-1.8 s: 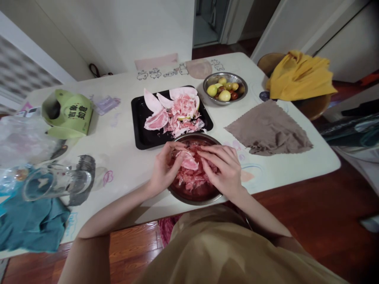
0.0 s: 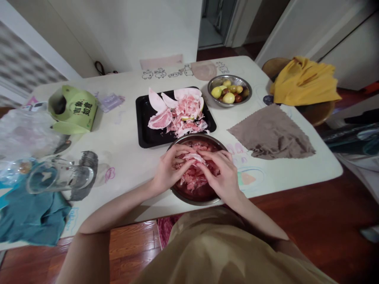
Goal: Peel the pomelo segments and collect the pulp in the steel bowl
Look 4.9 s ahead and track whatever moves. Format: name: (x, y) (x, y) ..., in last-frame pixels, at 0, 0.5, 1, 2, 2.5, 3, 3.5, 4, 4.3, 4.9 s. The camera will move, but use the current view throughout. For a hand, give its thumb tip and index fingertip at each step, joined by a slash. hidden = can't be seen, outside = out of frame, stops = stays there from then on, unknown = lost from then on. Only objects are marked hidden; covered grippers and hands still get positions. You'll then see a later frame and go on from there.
pink pomelo segment: (194, 159) (205, 153) (210, 150) (196, 158) (203, 157) (203, 170) (201, 168) (196, 157) (195, 158) (192, 156)
left hand: (193, 163)/(191, 152) (193, 161)/(193, 156) (194, 161)/(196, 153) (193, 160)/(192, 159) (193, 165)/(190, 166) (190, 162)/(198, 163) (197, 168)/(202, 155) (195, 162)/(192, 152) (196, 165)/(196, 151) (190, 162)/(199, 156)
right hand: (199, 163)/(198, 155) (214, 157)/(211, 154) (219, 153)/(216, 150) (205, 159)/(202, 156) (217, 155)/(212, 154) (218, 161)/(211, 163) (210, 167)/(199, 168) (200, 166)/(201, 155) (199, 164)/(199, 154) (200, 164)/(198, 162)

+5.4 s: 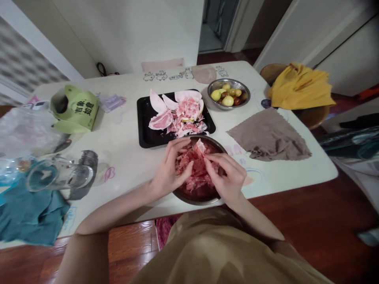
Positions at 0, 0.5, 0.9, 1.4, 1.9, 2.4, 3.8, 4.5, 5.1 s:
pink pomelo segment: (200, 150) (192, 159) (193, 159) (195, 160) (196, 158) (198, 160) (205, 158) (204, 158) (201, 161)
left hand: (193, 164)/(193, 145) (194, 167)/(195, 155) (193, 165)/(196, 153) (193, 165)/(195, 158) (193, 162)/(193, 156) (193, 163)/(195, 157) (200, 167)/(194, 162) (200, 170)/(197, 157) (194, 165)/(195, 163)
right hand: (207, 161)/(202, 160) (200, 165)/(196, 163) (196, 166)/(194, 162) (201, 165)/(198, 166) (199, 162)/(199, 159) (201, 162)/(199, 161) (207, 157)/(207, 159) (206, 157)/(205, 158) (204, 159)/(203, 160)

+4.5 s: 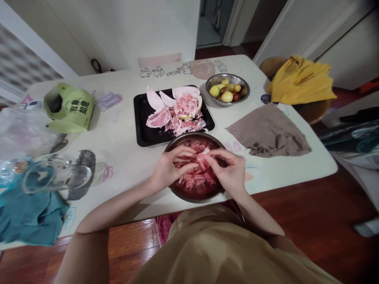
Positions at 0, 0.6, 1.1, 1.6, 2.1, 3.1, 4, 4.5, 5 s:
pink pomelo segment: (203, 156) (200, 159) (203, 155) (194, 162) (199, 163) (205, 160) (210, 152) (209, 153) (199, 164)
left hand: (199, 168)/(196, 155) (193, 163)/(194, 161) (193, 162)/(197, 160) (196, 168)/(194, 162) (195, 168)/(198, 163) (197, 168)/(198, 159) (185, 152)/(187, 151) (195, 166)/(197, 156) (195, 169)/(199, 156)
right hand: (205, 155)/(204, 156) (203, 157)/(203, 158) (207, 155)/(206, 156) (197, 164)/(195, 164) (202, 164)/(198, 165) (207, 160)/(205, 160) (214, 155)/(211, 154) (211, 155)/(210, 153) (201, 167)/(199, 161)

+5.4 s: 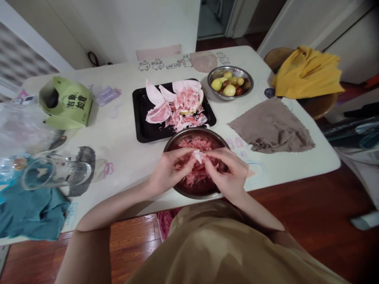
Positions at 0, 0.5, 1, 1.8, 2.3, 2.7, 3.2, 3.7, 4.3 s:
pink pomelo segment: (198, 156) (200, 154) (199, 156) (197, 158) (197, 156) (195, 156) (197, 164) (198, 167) (200, 169)
left hand: (196, 162)/(199, 153) (196, 161)/(195, 158) (193, 159)/(196, 154) (192, 159)/(196, 156) (193, 162)/(197, 152) (187, 166)/(199, 153) (188, 170)/(200, 158) (189, 173)/(200, 163) (190, 169)/(199, 159)
right hand: (204, 158)/(202, 156) (204, 154)/(202, 145) (198, 159)/(196, 146) (202, 158)/(196, 156) (201, 159)/(195, 152) (201, 164)/(191, 160) (202, 171)/(195, 169) (205, 173)/(195, 173) (200, 170)/(198, 166)

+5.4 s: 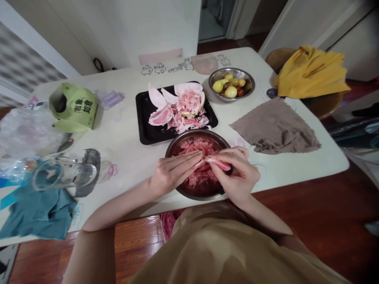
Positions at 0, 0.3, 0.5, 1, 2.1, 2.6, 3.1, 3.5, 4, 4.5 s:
pink pomelo segment: (214, 163) (214, 166) (222, 161) (223, 154) (213, 162) (210, 163) (189, 155) (187, 149) (190, 154) (196, 157)
pale pomelo membrane scrap: hidden hidden hidden hidden hidden hidden (215, 142) (202, 119) hidden hidden
left hand: (195, 170)/(206, 157) (198, 169)/(202, 162) (197, 168)/(202, 162) (197, 163)/(203, 154) (193, 165)/(201, 158) (195, 166)/(203, 156) (193, 159)/(197, 154) (193, 156)/(190, 145) (190, 156)/(191, 147) (188, 161)/(195, 158)
right hand: (211, 159)/(209, 159) (207, 162)/(205, 162) (214, 157)/(213, 157) (216, 155)/(218, 149) (218, 162)/(210, 163) (215, 167)/(206, 168) (213, 140)/(208, 141) (201, 123)/(195, 112) (200, 155)/(196, 154) (202, 162)/(197, 158)

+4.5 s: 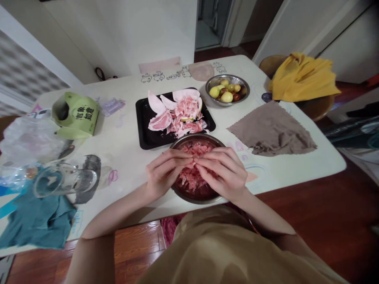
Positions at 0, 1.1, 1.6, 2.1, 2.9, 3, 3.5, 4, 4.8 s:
pink pomelo segment: (194, 161) (195, 169) (188, 169) (195, 166) (199, 167) stops
left hand: (186, 165)/(193, 162) (186, 172)/(197, 170) (190, 171)/(193, 164) (189, 176)/(196, 170) (191, 179)/(200, 169) (192, 178)/(200, 170) (194, 174)/(199, 168) (191, 178)/(201, 169) (190, 177)/(202, 168)
right hand: (201, 165)/(195, 161) (201, 171)/(198, 171) (195, 176)/(191, 172) (200, 178)/(197, 173) (204, 180)/(200, 173) (206, 178)/(203, 174) (209, 172)/(206, 171) (206, 173)/(201, 170) (206, 172)/(203, 170)

